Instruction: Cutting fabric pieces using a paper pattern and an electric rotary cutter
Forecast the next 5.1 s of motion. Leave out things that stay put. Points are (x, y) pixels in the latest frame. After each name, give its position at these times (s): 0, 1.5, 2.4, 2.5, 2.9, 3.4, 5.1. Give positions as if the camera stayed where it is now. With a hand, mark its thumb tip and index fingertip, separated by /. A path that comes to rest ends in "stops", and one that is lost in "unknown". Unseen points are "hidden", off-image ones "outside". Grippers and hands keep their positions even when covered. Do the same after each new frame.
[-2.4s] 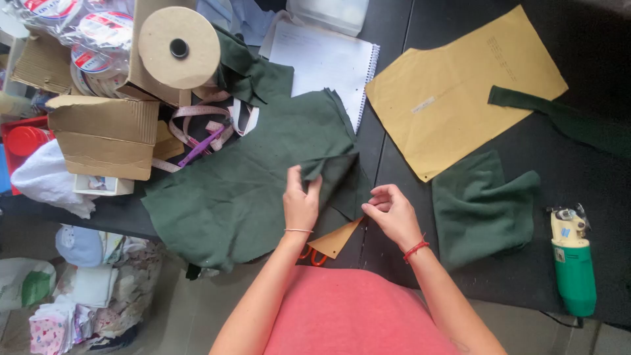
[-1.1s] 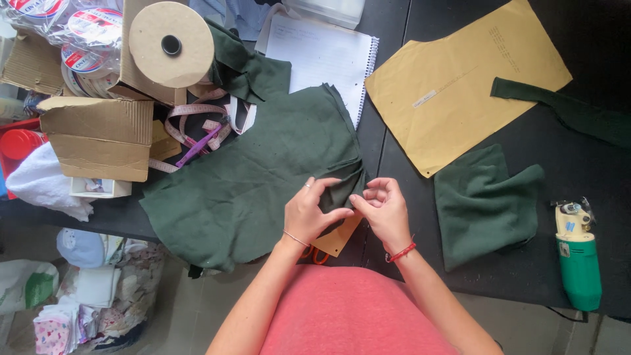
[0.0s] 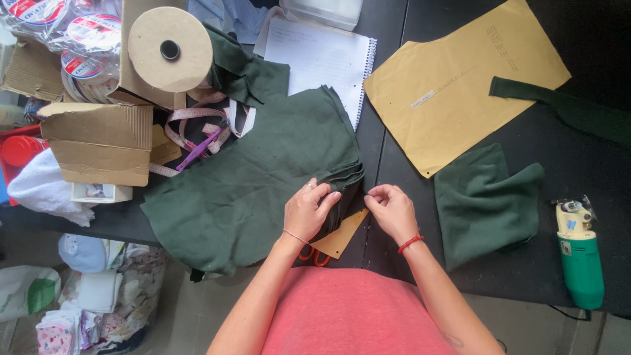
green electric rotary cutter: (580, 254) (580, 254) (506, 253) (466, 247) (405, 216) (398, 221) (398, 221)
large dark green fabric sheet: (587, 113) (587, 113) (587, 113) (587, 113) (587, 113) (587, 113) (616, 173)
small dark green cut fabric piece: (486, 204) (412, 172) (301, 172) stops
stack of dark green cut fabric pieces: (251, 180) (214, 209) (214, 209) (214, 209) (214, 209) (214, 209) hidden
left hand: (337, 196)/(330, 199) (426, 217)/(414, 181) (309, 204)/(292, 176) (313, 204)/(294, 176) (318, 204)/(298, 174) (579, 238)/(579, 231) (589, 16)/(582, 38)
right hand: (366, 199)/(369, 196) (534, 250)/(542, 242) (488, 264)/(515, 254) (455, 261)/(481, 242) (404, 235)/(426, 210) outside outside

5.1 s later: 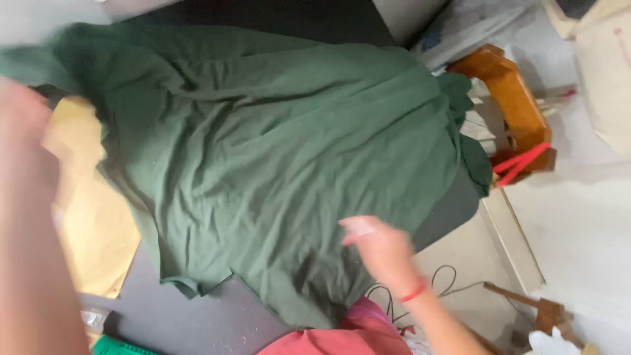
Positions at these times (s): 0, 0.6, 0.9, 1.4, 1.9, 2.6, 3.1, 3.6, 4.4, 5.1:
blue and white pen: hidden (449, 109) (519, 155) (547, 153) (599, 150) (519, 187) (381, 196) (344, 225) (355, 227) (372, 233)
large dark green fabric sheet: (286, 158) (304, 157) (329, 168) outside (330, 172) (302, 192) (291, 159) (302, 130) (303, 139) (303, 139)
left hand: (34, 96)/(56, 115) (305, 304)/(302, 316) (279, 346)/(286, 328) outside (207, 299)/(212, 298) (259, 309)/(258, 294) (269, 293)/(227, 289) (143, 188)/(128, 198) (310, 242)/(277, 222) (36, 263)/(2, 302)
right hand: (364, 240)/(342, 226) (444, 120)/(452, 124) (516, 149)/(522, 122) unknown

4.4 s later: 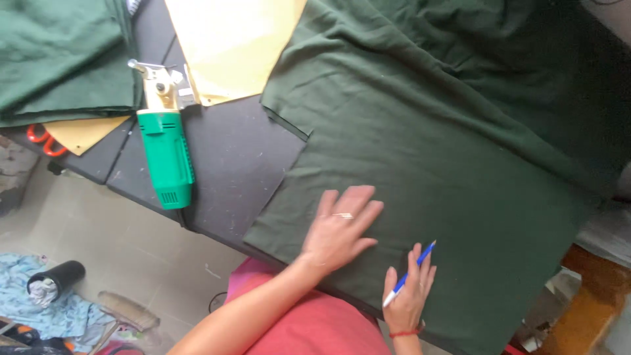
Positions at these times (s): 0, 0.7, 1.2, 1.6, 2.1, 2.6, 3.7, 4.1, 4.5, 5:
tan paper pattern: (232, 44) (232, 44) outside (477, 246) (381, 233) (388, 219) (389, 214) (379, 224) (374, 226) (372, 225)
blue and white pen: (409, 273) (437, 306) (430, 310) (500, 303) (478, 320) (502, 291) (499, 287) (481, 321) (471, 324) (467, 325)
left hand: (372, 243)/(378, 204) (198, 7)/(148, 3) outside outside (306, 195)/(303, 178) (314, 181)/(310, 164) (314, 185)/(298, 164) (270, 244)/(266, 235) (263, 246)/(254, 249) (270, 246)/(261, 245)
right hand: (392, 271)/(411, 254) (420, 298)/(437, 278) (415, 302)/(429, 279) (459, 291)/(512, 275) (457, 307)/(485, 293) (483, 274)/(502, 273) (472, 274)/(500, 275) (453, 310)/(477, 313) (447, 315)/(461, 316) (434, 318)/(458, 316)

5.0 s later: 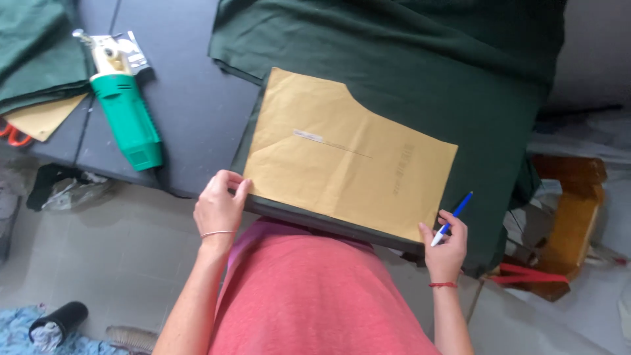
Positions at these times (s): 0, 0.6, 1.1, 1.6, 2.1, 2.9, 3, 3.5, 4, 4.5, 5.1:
blue and white pen: (452, 219) (495, 261) (527, 293) (428, 195) (440, 202) (272, 161) (262, 157) (268, 123) (308, 41) (331, 78) (379, 108)
large dark green fabric sheet: (404, 84) (401, 91) (398, 89) (400, 61) stops
left hand: (249, 182)/(241, 184) (239, 184)/(233, 185) (240, 183)/(232, 185) (312, 186)/(304, 155) (307, 193)/(296, 158) (308, 200)/(297, 182) (304, 198)/(298, 184) (286, 184)/(293, 161) (284, 165)/(291, 145) (297, 140)/(290, 75) (350, 146)/(349, 96)
right hand: (422, 224)/(442, 214) (490, 250)/(483, 258) (502, 269)/(518, 283) (399, 208)/(414, 191) (416, 215)/(424, 198) (256, 162)/(260, 160) (249, 166)/(244, 166) (251, 140)/(251, 136) (285, 48)/(292, 47) (312, 73)/(310, 66) (363, 97)/(364, 92)

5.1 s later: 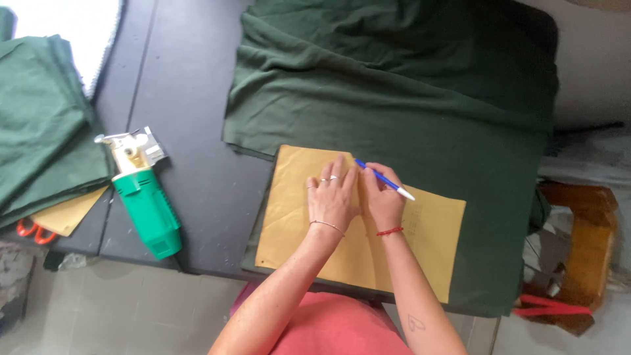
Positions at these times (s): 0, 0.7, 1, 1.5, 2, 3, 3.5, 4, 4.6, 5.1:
green electric rotary cutter: (144, 197) (144, 197) (144, 197) (144, 197) (144, 197) (144, 197) (144, 197) (144, 197) (146, 186) (381, 329)
tan paper pattern: (360, 227) (360, 227) (360, 227) (360, 227) (360, 227) (360, 227) (360, 227) (285, 132) (58, 65) (150, 128)
blue and white pen: (385, 179) (503, 233) (487, 242) outside (372, 296) (468, 301) (497, 267) (487, 249) stops
left hand: (358, 212)/(354, 167) (400, 219)/(408, 202) (441, 287)/(462, 227) (447, 300)/(465, 231) (285, 257)/(287, 259) (265, 262)/(268, 263) (284, 248)/(255, 241) (166, 162)/(167, 156) (18, 117)/(25, 119) (167, 228)/(163, 213)
right hand: (368, 170)/(369, 164) (486, 217)/(488, 214) (479, 229)/(483, 220) (481, 341)/(484, 333) (350, 296)/(341, 291) (444, 303)/(440, 305) (480, 258)/(482, 273) (350, 277)/(353, 263) (133, 223)/(154, 183) outside/(379, 318)

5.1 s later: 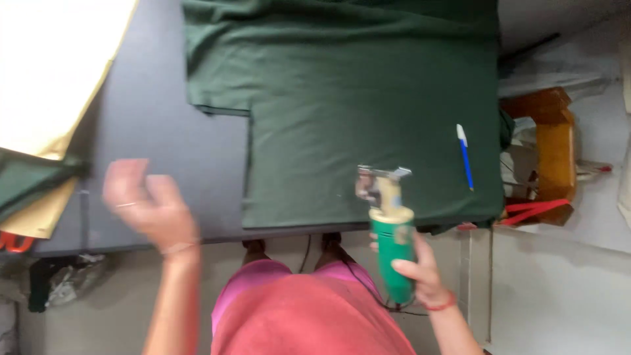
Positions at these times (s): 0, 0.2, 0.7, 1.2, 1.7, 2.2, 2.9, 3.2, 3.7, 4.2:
green electric rotary cutter: (392, 235) (472, 260) (477, 257) (476, 242) (475, 194) (474, 149) (492, 107) (467, 102) (423, 96) (393, 92)
large dark green fabric sheet: (355, 108) (355, 108) (364, 134) (365, 133) (367, 123) (372, 108) (380, 86) stops
left hand: (152, 182)/(143, 165) (377, 205)/(381, 212) (445, 213)/(441, 208) (437, 205)/(440, 212) (443, 203)/(436, 209) (442, 200)/(437, 207) (440, 206)/(432, 206) (377, 154)/(377, 164) (337, 142)/(337, 130) (333, 143)/(333, 131)
right hand: (396, 264)/(388, 225) (455, 265)/(455, 266) (472, 261)/(474, 247) (463, 236)/(468, 238) (452, 193)/(463, 193) (451, 146)/(463, 150) (501, 123)/(482, 108) (477, 117)/(456, 102) (431, 116)/(419, 96) (398, 119)/(393, 96)

